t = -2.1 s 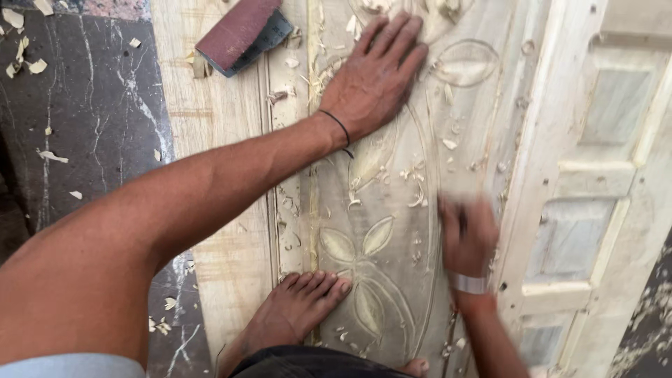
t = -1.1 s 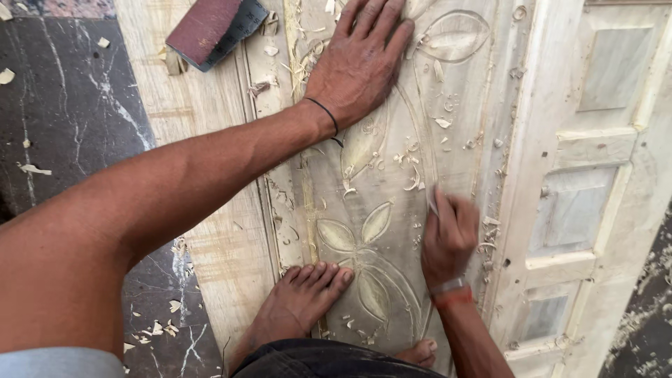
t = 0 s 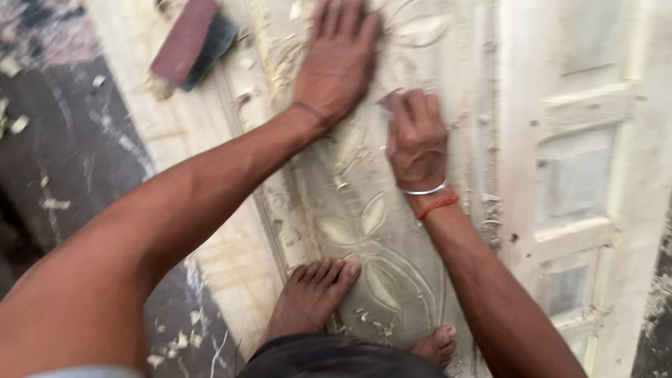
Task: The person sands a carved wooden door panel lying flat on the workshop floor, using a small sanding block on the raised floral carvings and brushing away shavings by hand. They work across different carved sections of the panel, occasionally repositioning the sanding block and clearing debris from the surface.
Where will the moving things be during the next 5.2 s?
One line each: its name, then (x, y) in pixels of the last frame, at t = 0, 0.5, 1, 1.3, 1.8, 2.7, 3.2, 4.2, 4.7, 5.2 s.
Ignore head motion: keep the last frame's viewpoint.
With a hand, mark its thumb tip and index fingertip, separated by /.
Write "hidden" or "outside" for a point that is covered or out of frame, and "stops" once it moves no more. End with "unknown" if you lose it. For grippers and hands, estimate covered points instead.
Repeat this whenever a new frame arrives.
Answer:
small folded piece of maroon sandpaper: (390, 103) (384, 100) (383, 102) (404, 138) (391, 105) (407, 117) (402, 105) (375, 56) stops
left hand: (369, 49)/(374, 14) (366, 59)/(366, 20) (359, 65)/(363, 26) (347, 73)/(358, 31) (353, 73)/(362, 37) (364, 72)/(371, 30) (362, 71)/(370, 29) (356, 63)/(369, 25) (351, 59)/(368, 25) (350, 57)/(367, 22)
right hand: (410, 133)/(402, 116) (404, 130)/(394, 115) (402, 131)/(392, 109) (410, 149)/(404, 128) (396, 110)/(393, 94) (407, 117)/(399, 98) (402, 102)/(395, 84) (394, 79)/(385, 62) (393, 85)/(386, 68) (392, 83)/(385, 72)

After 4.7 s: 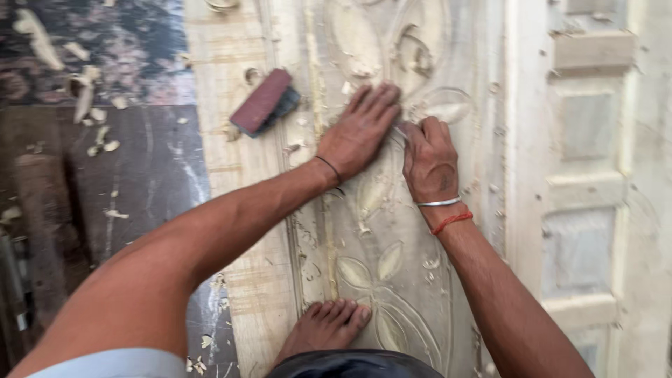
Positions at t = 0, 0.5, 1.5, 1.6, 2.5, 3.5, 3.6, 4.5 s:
small folded piece of maroon sandpaper: (401, 132) (401, 129) (471, 278) (474, 248) (428, 168) (419, 153) (435, 199) (431, 178)
right hand: (415, 152)/(411, 138) (414, 150)/(409, 140) (464, 277)/(465, 269) (466, 256)/(470, 244) (426, 177)/(434, 181) (419, 164)/(426, 168) (429, 192)/(439, 199) (427, 180)/(435, 183)

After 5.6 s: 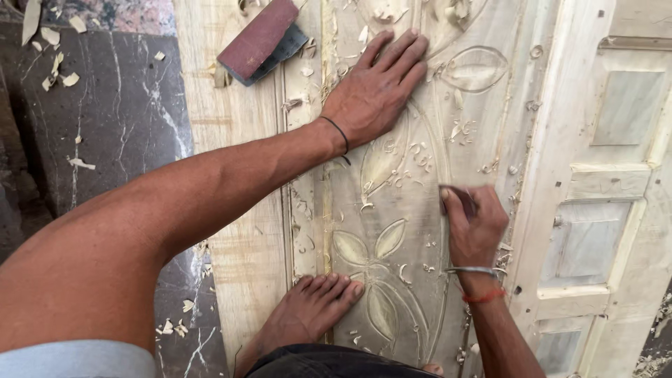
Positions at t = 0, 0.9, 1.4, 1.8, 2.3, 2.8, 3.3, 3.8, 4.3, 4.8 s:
small folded piece of maroon sandpaper: (458, 197) (457, 220) (458, 222) (458, 196) (458, 199) (458, 180) (455, 157) (451, 133) (438, 101) (439, 92)
right hand: (444, 181)/(449, 183) (446, 202)/(452, 204) (445, 205)/(449, 207) (446, 181)/(454, 184) (447, 183)/(451, 190) (444, 164)/(451, 168) (438, 138)/(450, 143) (431, 115)/(439, 120) (423, 104)/(439, 108) (426, 96)/(441, 95)

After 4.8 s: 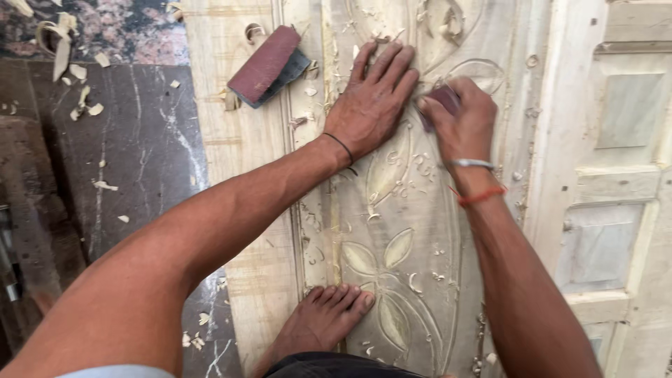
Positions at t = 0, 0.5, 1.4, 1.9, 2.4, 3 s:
small folded piece of maroon sandpaper: (439, 103) (453, 135) (456, 164) (461, 177) (460, 175) (441, 129)
right hand: (427, 108)/(441, 106) (435, 126)/(444, 130) (438, 146)/(447, 146) (443, 157)/(451, 160) (446, 159)/(456, 165) (436, 136)/(445, 140)

